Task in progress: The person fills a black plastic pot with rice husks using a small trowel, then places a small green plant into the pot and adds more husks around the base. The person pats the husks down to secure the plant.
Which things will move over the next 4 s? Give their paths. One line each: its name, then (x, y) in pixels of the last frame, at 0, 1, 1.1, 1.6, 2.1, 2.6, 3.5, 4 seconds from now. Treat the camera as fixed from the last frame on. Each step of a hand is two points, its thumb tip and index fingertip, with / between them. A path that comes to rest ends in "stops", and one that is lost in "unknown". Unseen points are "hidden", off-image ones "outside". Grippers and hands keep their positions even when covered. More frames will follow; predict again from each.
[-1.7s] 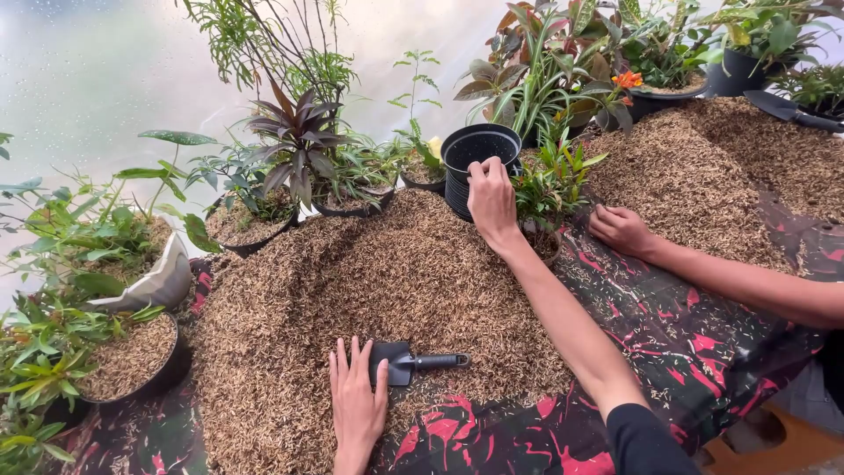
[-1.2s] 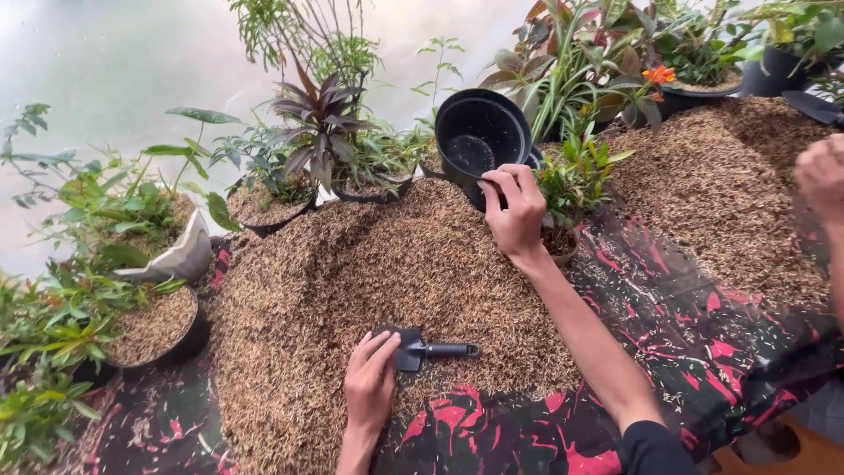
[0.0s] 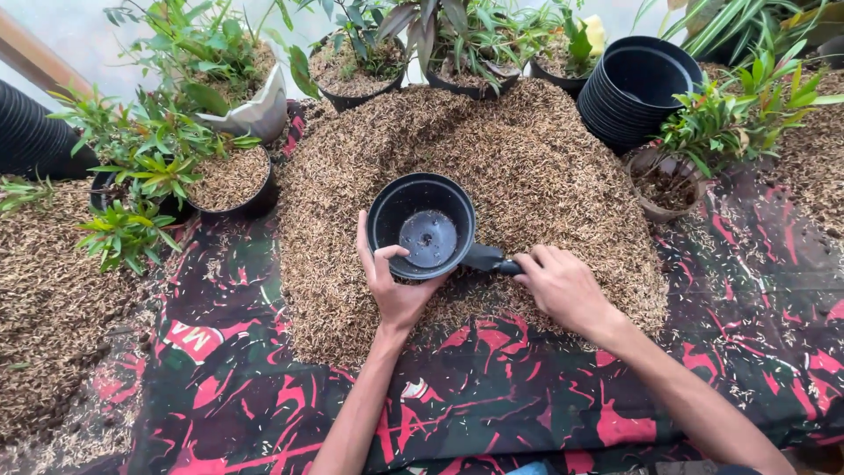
black plastic pot: (422, 226) (405, 223) (413, 222) (408, 218) (451, 260) (454, 256) (446, 236) (451, 235)
small black garden trowel: (501, 264) (516, 239) (527, 264) (492, 231) (492, 216) (490, 201) (471, 235) (507, 227)
left hand: (453, 261)/(404, 254) (434, 261)/(378, 250) (440, 259)/(387, 250) (434, 262)/(380, 246) (466, 305)/(423, 280) (466, 298)/(423, 278) (463, 276)/(425, 252) (464, 276)/(423, 263)
right hand: (518, 278)/(522, 264) (544, 238)/(537, 234) (556, 255)/(549, 254) (517, 233)/(521, 229) (517, 213)/(516, 202) (523, 196)/(523, 183) (469, 231)/(467, 211) (514, 217)/(516, 220)

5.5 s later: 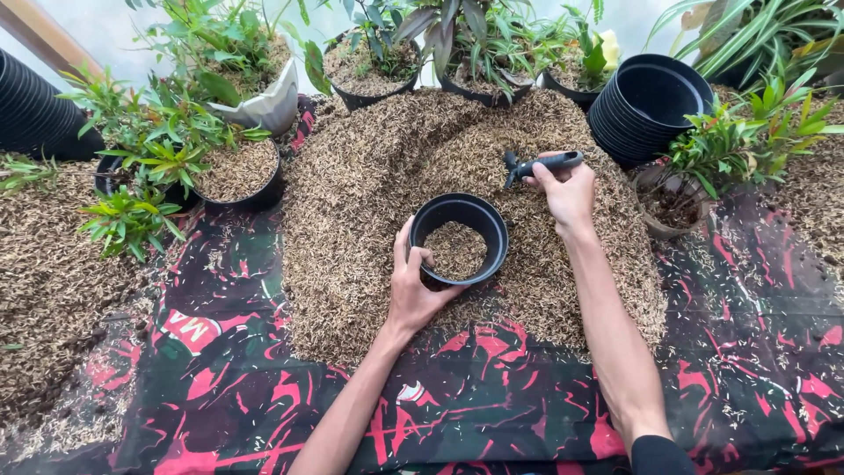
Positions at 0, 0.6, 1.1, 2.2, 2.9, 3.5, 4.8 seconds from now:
small black garden trowel: (517, 169) (508, 171) (527, 190) (507, 248) (502, 138) (538, 167) (490, 165)
left hand: (469, 281)/(429, 266) (467, 282)/(429, 266) (467, 281)/(430, 259) (466, 280)/(432, 252) stops
right hand: (537, 167)/(541, 154) (534, 166)/(539, 157) (558, 182)/(558, 175) (512, 250)/(524, 248) (515, 139)/(526, 131) (558, 167)/(570, 157) (515, 156)/(522, 148)

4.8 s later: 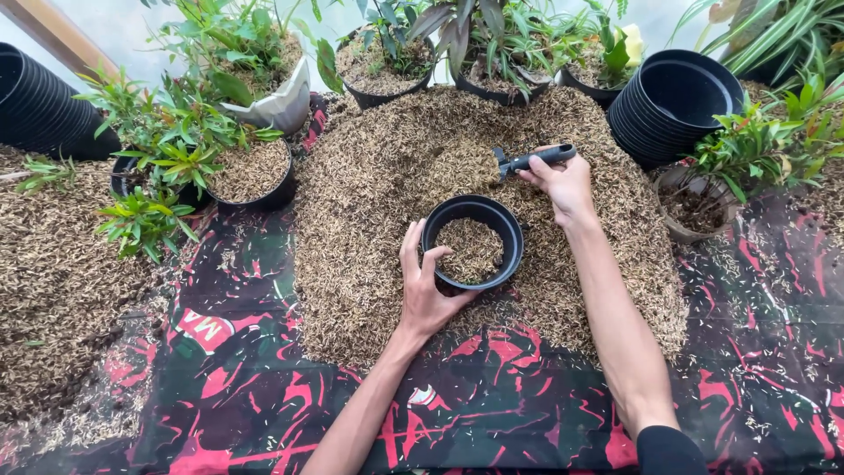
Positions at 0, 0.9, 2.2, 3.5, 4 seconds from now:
small black garden trowel: (508, 165) (535, 180) (546, 260) (569, 209) (539, 177)
left hand: (482, 287)/(449, 253) (487, 291)/(438, 237) (490, 291)/(462, 253) (487, 288)/(461, 258) (486, 289)/(461, 261)
right hand: (533, 156)/(541, 147) (564, 177)/(570, 167) (564, 259)/(577, 249) (600, 210)/(607, 199) (572, 176)/(577, 163)

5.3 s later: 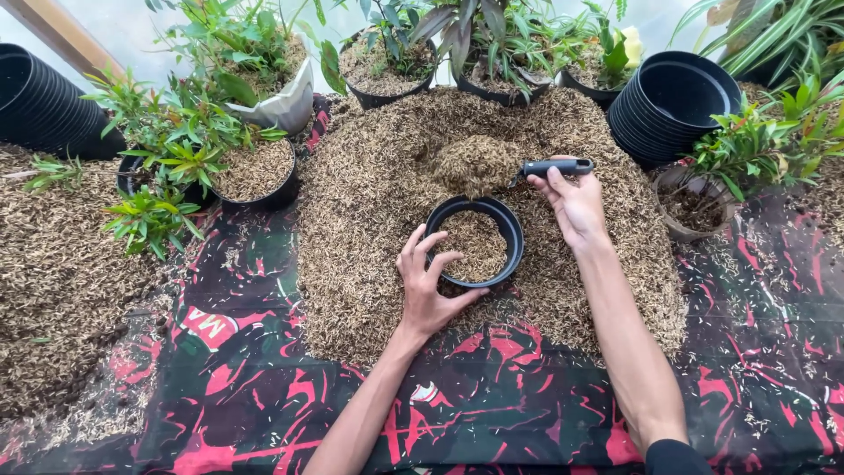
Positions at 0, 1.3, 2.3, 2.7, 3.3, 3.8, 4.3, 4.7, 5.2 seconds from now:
small black garden trowel: (518, 169) (565, 252) (536, 254) (517, 242) (545, 241) (566, 173) (521, 180) (493, 184) (528, 178)
left hand: (487, 288)/(460, 258) (470, 276)/(459, 254) stops
right hand: (554, 170)/(557, 158) (604, 233)/(602, 229) (553, 253)/(562, 245) (534, 249)/(545, 238) (561, 239)/(571, 232) (582, 178)/(591, 166) (547, 179)/(552, 167) (521, 184)/(526, 176) (562, 176)/(565, 171)

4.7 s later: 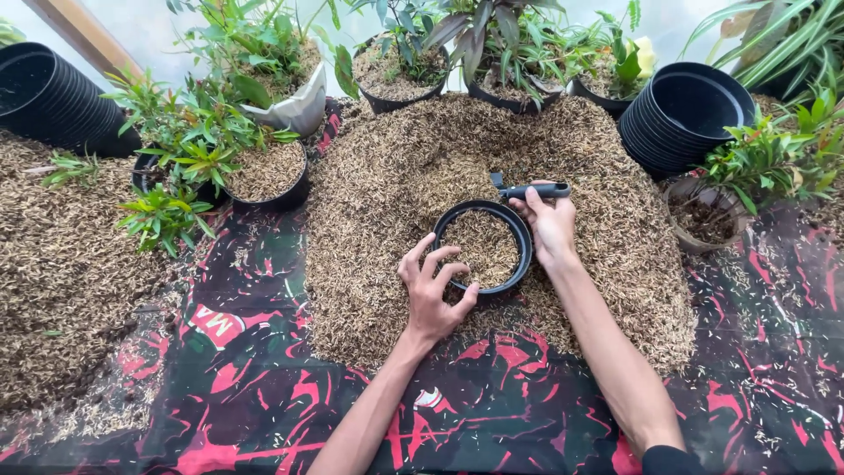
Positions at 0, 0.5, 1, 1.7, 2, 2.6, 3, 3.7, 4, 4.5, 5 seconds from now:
small black garden trowel: (502, 190) (538, 185) (565, 245) (530, 249) (580, 249) (545, 221) stops
left hand: (479, 281)/(467, 272) (479, 281)/(467, 265) (475, 283)/(463, 259) (476, 283)/(463, 254) (479, 285)/(472, 264) (468, 279)/(463, 265) (491, 262)/(478, 234) (470, 275)/(465, 270) (474, 261)/(475, 238) (468, 261)/(472, 237) (473, 268)/(475, 231)
right hand: (530, 191)/(535, 183) (572, 184)/(575, 180) (605, 217)/(603, 222) (568, 239)/(567, 234) (612, 229)/(611, 228) (572, 243)/(582, 229) (483, 261)/(477, 227) (481, 287)/(487, 267) (470, 274)/(478, 257) (471, 275)/(482, 261) (470, 278)/(485, 265)

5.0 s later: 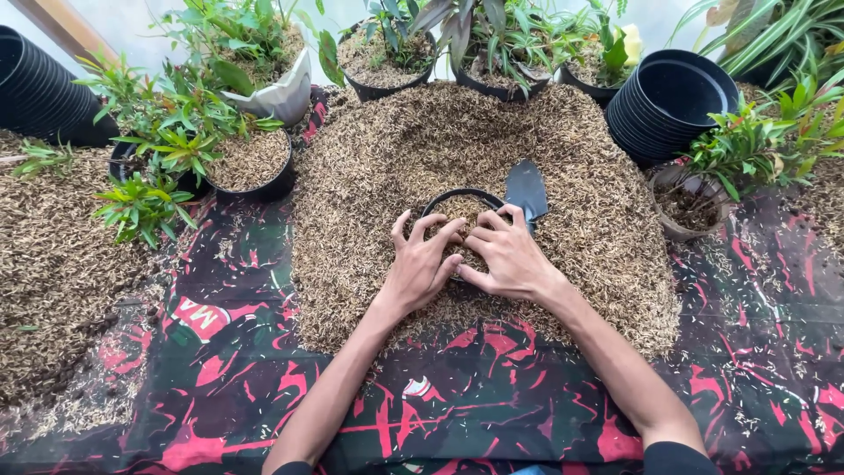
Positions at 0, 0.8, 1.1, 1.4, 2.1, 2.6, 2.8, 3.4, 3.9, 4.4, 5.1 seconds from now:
left hand: (461, 255)/(463, 218) (477, 277)/(461, 211) stops

